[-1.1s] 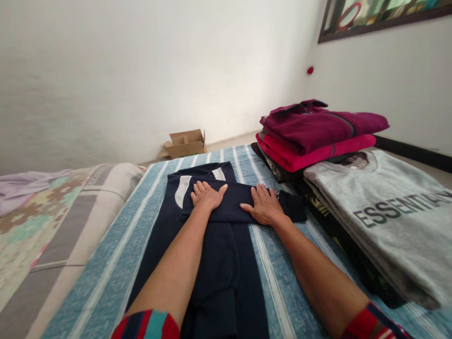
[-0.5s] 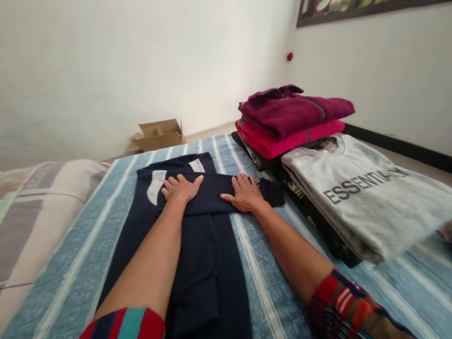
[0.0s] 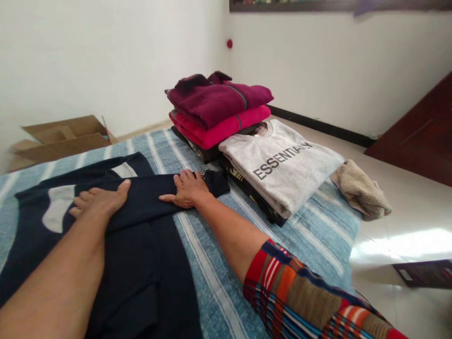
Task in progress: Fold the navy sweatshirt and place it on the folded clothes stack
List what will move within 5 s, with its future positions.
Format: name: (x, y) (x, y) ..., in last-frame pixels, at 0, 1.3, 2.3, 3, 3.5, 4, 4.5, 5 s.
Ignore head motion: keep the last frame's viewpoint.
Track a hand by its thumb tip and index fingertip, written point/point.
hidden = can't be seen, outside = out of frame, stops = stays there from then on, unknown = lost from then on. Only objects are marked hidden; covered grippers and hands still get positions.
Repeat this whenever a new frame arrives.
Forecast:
navy sweatshirt: (117, 245) (125, 239) (122, 248) (127, 260) (134, 270) (134, 273) (139, 278) (126, 284)
left hand: (125, 181)/(87, 193) (141, 177)/(110, 185) (156, 182)/(129, 187) (137, 185)/(101, 192) (129, 187)/(92, 195) (102, 195)/(85, 197) (99, 204)/(85, 199) (41, 238)/(57, 223)
right hand: (156, 196)/(175, 179) (163, 197)/(186, 175) (165, 198)/(187, 177) (166, 203)/(185, 182) (169, 207)/(185, 186) (171, 211)/(187, 189) (174, 212)/(188, 190) (175, 213)/(188, 191)

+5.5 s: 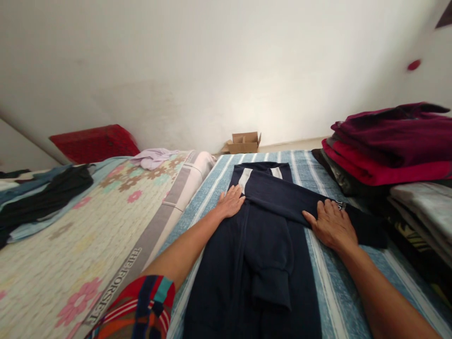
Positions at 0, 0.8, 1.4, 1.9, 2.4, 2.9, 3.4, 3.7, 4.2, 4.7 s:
navy sweatshirt: (260, 237) (265, 242) (257, 243) (262, 244) (262, 243) (262, 243) (256, 252) (256, 251) (260, 246) (260, 246)
left hand: (244, 197)/(243, 188) (246, 197)/(244, 188) (247, 198)/(246, 189) (247, 198)/(246, 189) (247, 197)/(246, 189) (246, 212)/(248, 202) unknown
right hand: (305, 214)/(320, 203) (307, 213)/(321, 204) (255, 233)/(254, 220) (224, 256)/(238, 225) (223, 257)/(240, 223) (224, 255)/(240, 223) (222, 266)/(239, 230) (221, 282)/(238, 242) (221, 282)/(236, 242) (224, 291)/(236, 253)

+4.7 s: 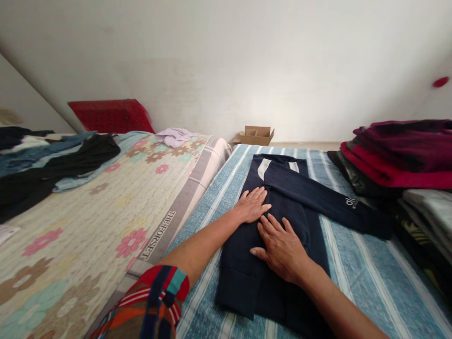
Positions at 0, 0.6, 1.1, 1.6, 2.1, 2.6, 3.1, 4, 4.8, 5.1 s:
left hand: (270, 206)/(267, 192) (267, 208)/(265, 194) (264, 214)/(263, 200) (265, 214)/(263, 199) (271, 216)/(267, 201) (274, 221)/(267, 203) (272, 220)/(266, 203) (272, 238)/(268, 216) unknown
right hand: (250, 248)/(256, 225) (251, 251)/(256, 227) (252, 251)/(256, 228) (240, 277)/(244, 246) (237, 286)/(246, 246) (237, 286)/(248, 251) (237, 285)/(247, 254) (248, 279)/(254, 285) (250, 268)/(257, 276) (250, 267)/(255, 274)

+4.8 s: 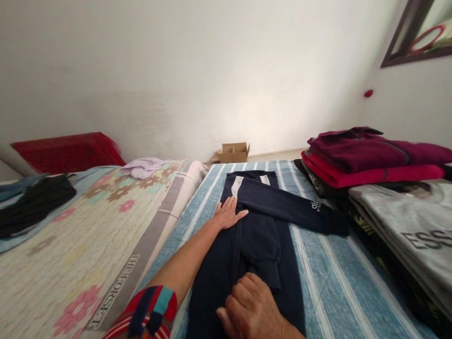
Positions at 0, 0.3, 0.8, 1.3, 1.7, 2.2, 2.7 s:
navy sweatshirt: (251, 243) (250, 241) (249, 239) (252, 235) (253, 235) (258, 231) (258, 232)
right hand: (221, 309)/(230, 317) (221, 307)/(228, 314) (278, 233)/(276, 245) (295, 223)/(293, 230) (296, 221)/(294, 228) (329, 214)/(333, 210) (332, 216)/(341, 209)

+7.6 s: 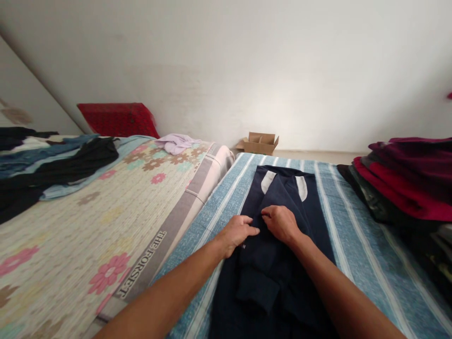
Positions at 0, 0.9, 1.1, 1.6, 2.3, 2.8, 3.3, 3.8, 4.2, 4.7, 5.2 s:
navy sweatshirt: (277, 240) (279, 239) (280, 239) (279, 242) (280, 244) (283, 252) (282, 255) (280, 253) (281, 254) (279, 252) (283, 254)
left hand: (263, 232)/(260, 226) (263, 217)/(261, 218) (266, 218)/(259, 219) (269, 233)/(264, 225) (268, 234)/(264, 225) (267, 244)/(262, 234) (259, 245)/(247, 239) (263, 246)/(254, 241) (257, 253)/(251, 246) (249, 246)/(244, 235) (268, 242)/(269, 234)
right hand: (265, 215)/(261, 219) (271, 215)/(266, 221) (275, 215)/(271, 219) (273, 233)/(271, 241) (276, 230)/(275, 237) unknown

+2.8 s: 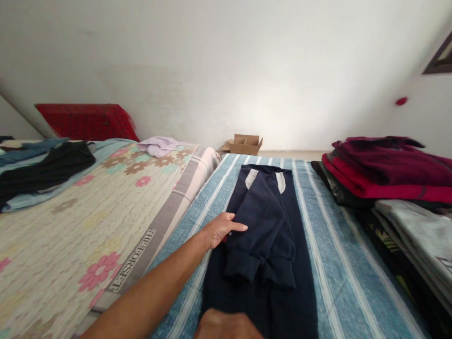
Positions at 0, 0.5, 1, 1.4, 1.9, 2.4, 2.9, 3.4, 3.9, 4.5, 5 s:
left hand: (249, 230)/(246, 224) (242, 233)/(232, 229) (246, 232)/(239, 230) (241, 239)/(236, 235) (234, 235)/(230, 227) (250, 229)/(251, 222) (265, 244)/(262, 225) (266, 244)/(259, 223) (269, 247)/(260, 226) (259, 239)/(255, 221) (263, 227)/(261, 213)

